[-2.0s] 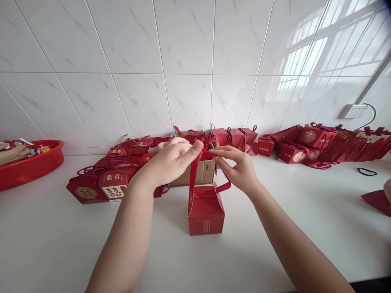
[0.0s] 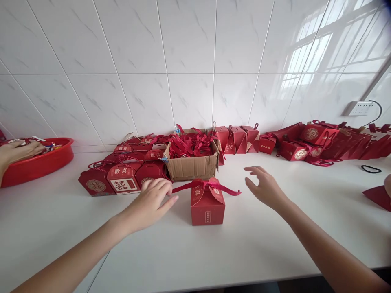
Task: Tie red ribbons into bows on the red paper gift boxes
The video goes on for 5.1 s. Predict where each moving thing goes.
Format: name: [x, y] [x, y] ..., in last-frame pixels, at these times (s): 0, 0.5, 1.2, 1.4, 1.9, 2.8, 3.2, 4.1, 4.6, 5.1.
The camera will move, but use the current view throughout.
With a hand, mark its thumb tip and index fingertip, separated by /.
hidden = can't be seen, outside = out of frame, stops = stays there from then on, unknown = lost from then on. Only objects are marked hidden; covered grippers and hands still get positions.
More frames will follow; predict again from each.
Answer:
left hand: [177, 197]/[171, 201] [194, 188]/[191, 190] [198, 194]/[200, 195] [199, 194]/[201, 194] [197, 196]/[199, 197] [197, 197]/[194, 200] [197, 197]/[194, 194] [190, 187]/[178, 201] [188, 187]/[175, 199] [189, 189]/[189, 197]
right hand: [244, 180]/[243, 173] [221, 180]/[223, 189] [218, 187]/[223, 195] [218, 187]/[224, 196] [217, 189]/[228, 197] [219, 189]/[230, 199] [220, 191]/[233, 199] [227, 192]/[240, 194] [228, 191]/[242, 193] [223, 187]/[229, 200]

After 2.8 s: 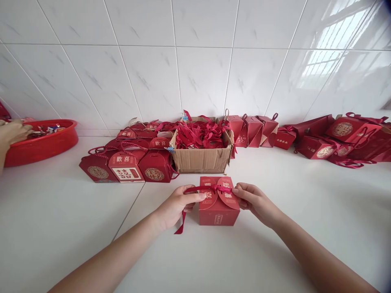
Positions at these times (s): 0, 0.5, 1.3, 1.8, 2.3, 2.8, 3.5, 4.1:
left hand: [207, 195]/[203, 198] [207, 195]/[202, 190] [199, 183]/[185, 197] [196, 183]/[182, 195] [198, 185]/[198, 194] [198, 188]/[194, 198] [199, 190]/[192, 199] [179, 163]/[191, 179]
right hand: [233, 188]/[245, 199] [234, 190]/[248, 200] [241, 191]/[256, 195] [242, 190]/[258, 194] [238, 186]/[244, 201] [240, 186]/[238, 199] [239, 185]/[239, 198] [266, 177]/[261, 193]

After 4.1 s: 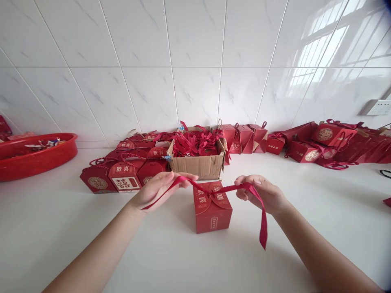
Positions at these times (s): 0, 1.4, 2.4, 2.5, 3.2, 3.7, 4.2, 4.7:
red satin ribbon: [211, 194] [210, 180] [211, 189] [213, 190] [211, 193] stops
left hand: [175, 170]/[186, 184] [204, 140]/[213, 133] [207, 192]/[205, 191] [208, 193]/[207, 193] [205, 188]/[202, 194] [211, 188]/[207, 194] [203, 189]/[198, 195] [206, 194]/[201, 198]
right hand: [252, 180]/[249, 195] [228, 145]/[228, 129] [237, 186]/[235, 190] [264, 227]/[247, 225] [216, 192]/[207, 190] [214, 195]/[211, 189] stops

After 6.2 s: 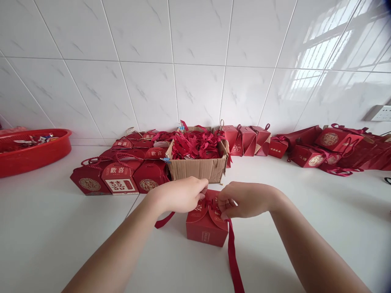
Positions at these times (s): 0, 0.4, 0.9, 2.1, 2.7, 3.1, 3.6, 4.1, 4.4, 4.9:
red paper gift box with petal flaps: [207, 218] [208, 218] [212, 217] [212, 222] [213, 224] [212, 221] stops
red satin ribbon: [208, 203] [210, 202] [213, 203] [212, 204] [212, 199] [213, 197] [212, 195] [210, 196] [217, 207] [215, 209]
left hand: [200, 196]/[197, 199] [200, 197]/[197, 200] [202, 194]/[192, 193] [208, 179]/[217, 176] [210, 153]/[205, 168] [212, 143]/[203, 161] [213, 134]/[208, 152] [209, 130]/[207, 150] [217, 195]/[205, 189] [213, 205]/[204, 211]
right hand: [226, 217]/[233, 217] [233, 215]/[234, 215] [240, 222]/[235, 215] [245, 208]/[233, 209] [229, 157]/[230, 163] [234, 149]/[238, 153] [238, 131]/[238, 136] [248, 135]/[249, 139] [259, 234]/[236, 221] [220, 220]/[208, 201]

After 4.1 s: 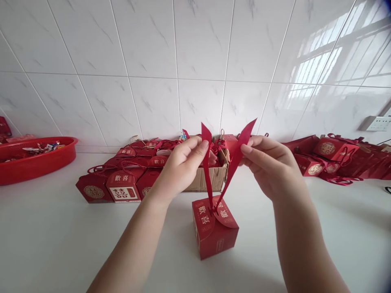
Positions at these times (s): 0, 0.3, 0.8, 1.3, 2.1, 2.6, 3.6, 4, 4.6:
red paper gift box with petal flaps: [214, 228] [217, 229] [215, 229] [212, 230] [212, 230] [215, 229] [218, 232] [219, 233] [223, 232]
red satin ribbon: [213, 205] [219, 216] [216, 218] [215, 217] [212, 215] [216, 215] [220, 214] [216, 210] [222, 209]
left hand: [212, 143]/[210, 161] [219, 204]/[207, 198] [215, 214]/[206, 220] [208, 211]/[202, 216] [203, 211]/[197, 216] unknown
right hand: [247, 149]/[247, 153] [260, 243]/[237, 230] [222, 229]/[210, 210] [220, 237]/[217, 219] [220, 239]/[212, 219] [226, 222]/[213, 232] [232, 227]/[226, 229] [228, 176]/[229, 164] [244, 152]/[245, 157]

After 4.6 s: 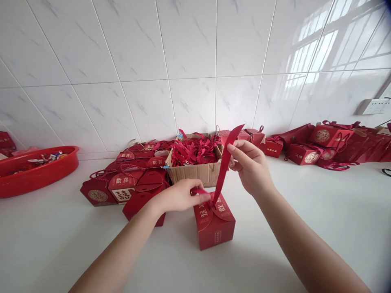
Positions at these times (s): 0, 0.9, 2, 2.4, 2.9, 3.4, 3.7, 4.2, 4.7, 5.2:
red satin ribbon: [214, 201] [214, 202] [213, 204] [211, 202] [210, 203] [213, 201] [219, 198] [214, 196] [217, 192] [215, 191]
left hand: [210, 194]/[201, 199] [209, 145]/[205, 154] [208, 204]/[196, 209] [208, 204]/[198, 209] [190, 191]/[185, 181] [211, 194]/[210, 197] [219, 204]/[217, 207] [218, 202]/[212, 207] [213, 189]/[213, 188] [208, 189]/[210, 188]
right hand: [229, 146]/[232, 151] [236, 144]/[237, 155] [224, 173]/[234, 179] [232, 196]/[237, 194] [228, 193]/[228, 192] [222, 212]/[225, 206] [222, 199]/[222, 194] [236, 178]/[231, 176] [230, 210]/[230, 205] [224, 196]/[227, 201]

